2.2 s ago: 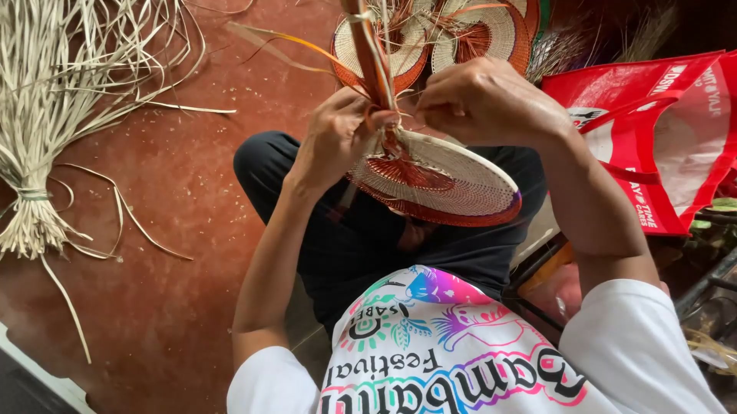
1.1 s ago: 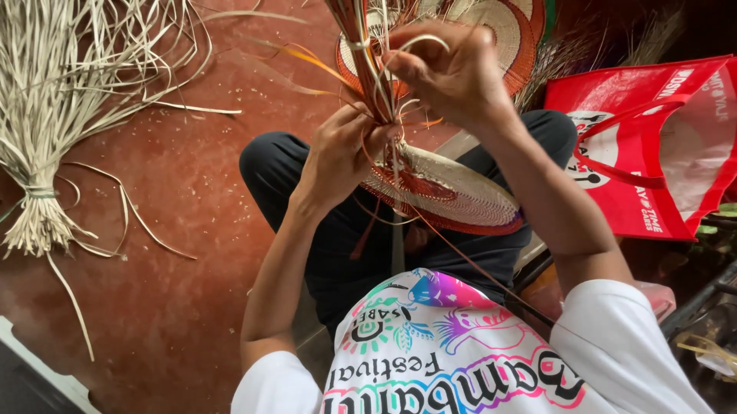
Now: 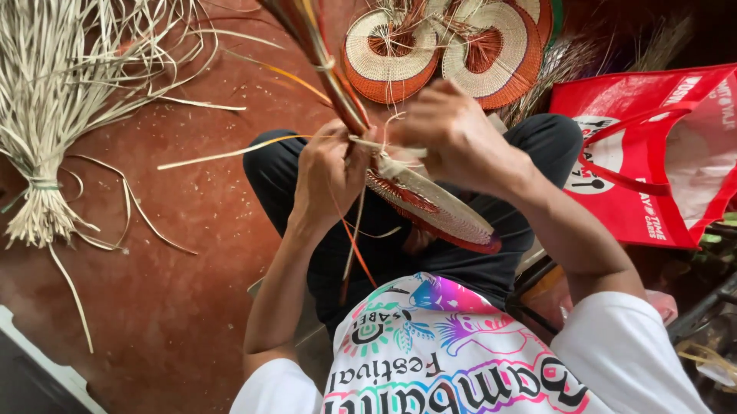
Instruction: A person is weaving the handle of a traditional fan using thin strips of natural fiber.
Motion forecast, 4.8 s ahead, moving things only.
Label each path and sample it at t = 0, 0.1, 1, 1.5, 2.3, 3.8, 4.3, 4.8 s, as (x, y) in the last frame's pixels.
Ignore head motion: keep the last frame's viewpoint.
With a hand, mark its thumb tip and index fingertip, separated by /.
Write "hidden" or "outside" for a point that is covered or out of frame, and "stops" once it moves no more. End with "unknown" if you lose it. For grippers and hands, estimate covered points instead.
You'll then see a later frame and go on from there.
woven cream and orange fan: (415, 195) (410, 195) (399, 210) (416, 201) (422, 192) (424, 206) (420, 195) (416, 195)
left hand: (375, 137)/(369, 157) (365, 129)/(364, 131) (357, 144)/(370, 127) (403, 134)/(394, 132) (426, 125)/(419, 111) (386, 103)/(388, 121) (398, 138)/(366, 143) (363, 115)/(345, 155)
right hand: (401, 147)/(397, 147) (428, 175)/(406, 175) (373, 162)/(356, 112) (391, 159)/(412, 157) (478, 272)/(440, 217) (380, 182)/(382, 193) (404, 138)/(402, 150) (410, 181)/(413, 176)

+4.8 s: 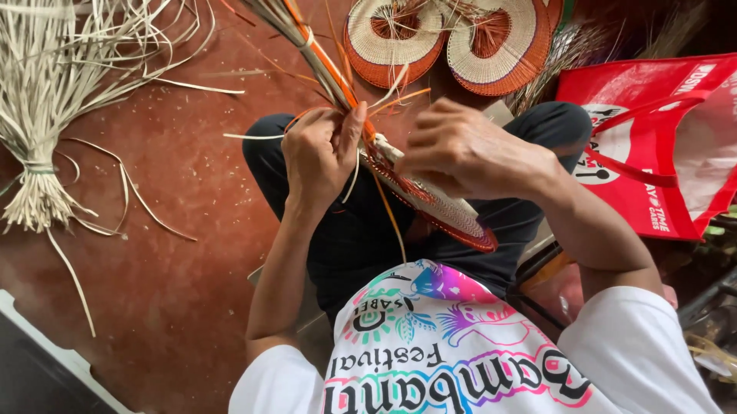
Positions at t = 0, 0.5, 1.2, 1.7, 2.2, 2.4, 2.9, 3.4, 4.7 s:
woven cream and orange fan: (415, 190) (409, 187) (425, 181) (418, 187) (423, 188) (424, 190) (427, 188) (431, 189) (435, 188)
left hand: (361, 108)/(343, 149) (370, 127)/(353, 139) (372, 89)/(369, 99) (442, 89)/(438, 96) (446, 95)/(445, 96) (438, 96)/(437, 98) (440, 100)/(439, 95) (446, 105)/(446, 94) (452, 106)/(449, 94)
right hand: (409, 175)/(412, 171) (393, 115)/(372, 117) (373, 111)/(393, 108) (425, 116)/(446, 125) (428, 117)/(449, 129) (431, 119)/(448, 128) (471, 83)/(466, 60) (438, 92)/(446, 89) (452, 125)/(454, 121)

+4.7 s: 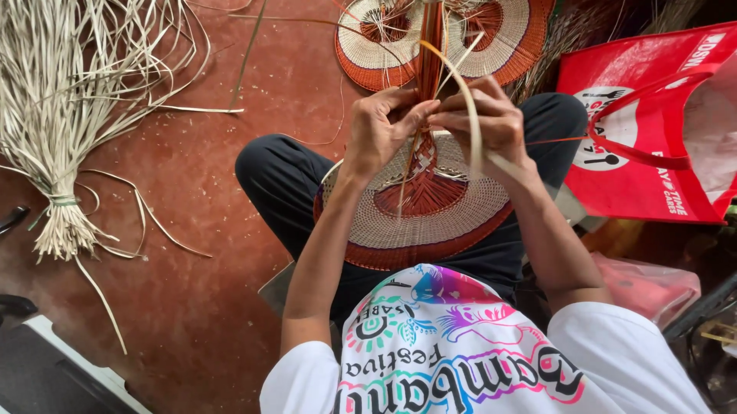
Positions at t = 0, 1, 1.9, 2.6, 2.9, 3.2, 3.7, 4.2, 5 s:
woven cream and orange fan: (419, 193) (422, 175) (417, 181) (415, 190) (416, 188) (415, 189) (398, 186) (392, 203) (399, 196)
left hand: (429, 110)/(426, 98) (419, 95)/(424, 101) (410, 116)/(385, 129) (379, 110)/(365, 128) (387, 124)/(369, 125) (383, 123)/(371, 121) (375, 114)/(379, 114) (351, 148)/(330, 150) (382, 121)/(382, 112)
right hand: (430, 129)/(431, 125) (472, 116)/(465, 106) (424, 118)/(427, 124) (401, 172)/(420, 163) (398, 106)/(408, 118) (389, 129)/(396, 121) (482, 94)/(453, 85) (354, 161)/(369, 152) (400, 109)/(401, 104)

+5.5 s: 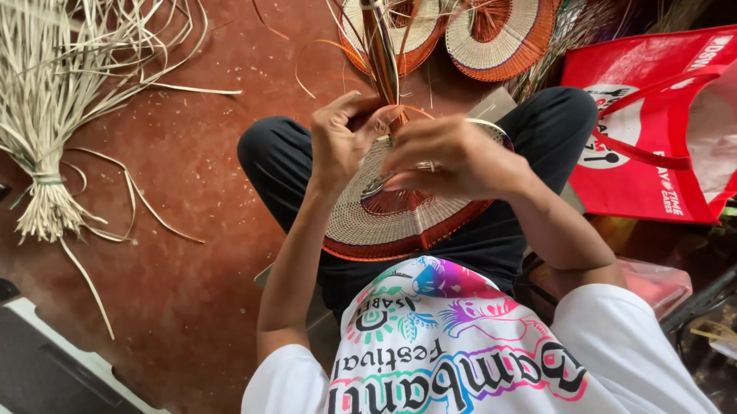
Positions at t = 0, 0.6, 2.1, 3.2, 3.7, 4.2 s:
woven cream and orange fan: (408, 193) (412, 187) (431, 191) (416, 195) (405, 186) (412, 183)
left hand: (395, 115)/(391, 105) (397, 106)/(391, 113) (378, 115)/(380, 121) (379, 136)/(389, 118) (426, 91)/(426, 92) (411, 95)/(416, 79)
right hand: (392, 190)/(389, 176) (427, 141)/(432, 146) (381, 107)/(379, 115) (370, 154)/(367, 109) (414, 107)/(417, 110) (462, 75)/(472, 30)

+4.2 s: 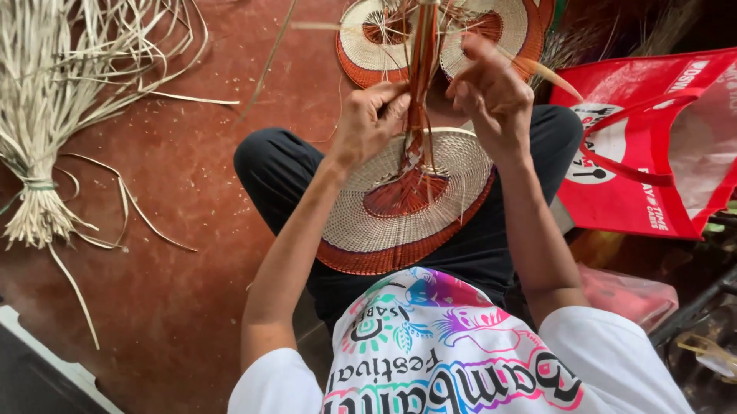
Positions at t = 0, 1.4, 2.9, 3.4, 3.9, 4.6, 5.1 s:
woven cream and orange fan: (408, 191) (411, 195) (457, 181) (448, 174) (438, 177) (429, 174) (419, 182)
left hand: (407, 105)/(412, 89) (419, 110)/(422, 89) (504, 120)/(503, 79) (469, 103)/(471, 104) (446, 103)/(431, 100) (420, 109)/(400, 117) (392, 100)/(381, 115)
right hand: (456, 86)/(466, 43) (441, 84)/(448, 86) (513, 134)/(521, 131) (540, 47)/outside (431, 133)/(451, 121) (468, 73)/(461, 43) (419, 179)/(417, 175)

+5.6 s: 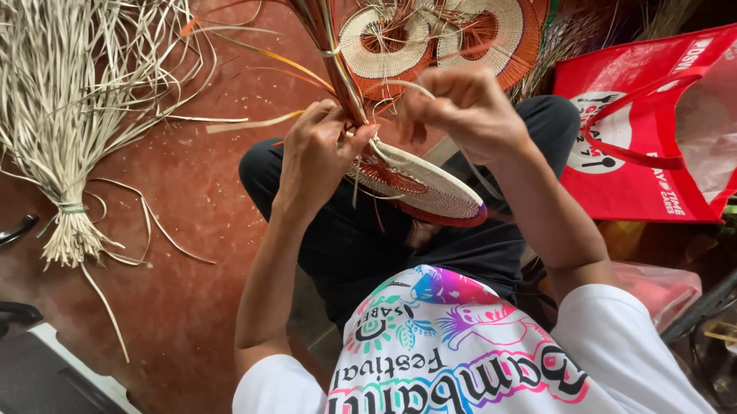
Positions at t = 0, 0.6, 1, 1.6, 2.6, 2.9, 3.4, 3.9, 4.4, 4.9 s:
woven cream and orange fan: (405, 179) (407, 186) (400, 188) (395, 189) (391, 194) (388, 191) (389, 207) (382, 206) (392, 208) (389, 206)
left hand: (370, 128)/(350, 135) (386, 129)/(362, 142) (364, 129)/(350, 147) (351, 132)/(341, 142) (358, 120)/(351, 145) (353, 118)/(357, 112) (380, 137)/(377, 138) (358, 145)/(347, 155) (370, 123)/(355, 135) (365, 126)/(357, 132)
right hand: (411, 108)/(408, 118) (397, 138)/(398, 145) (379, 121)/(378, 118) (373, 127)/(356, 112) (369, 140)/(375, 137) (377, 119)/(384, 131) (394, 123)/(377, 134) (372, 133)/(360, 123) (367, 151)/(383, 156) (364, 123)/(374, 106)

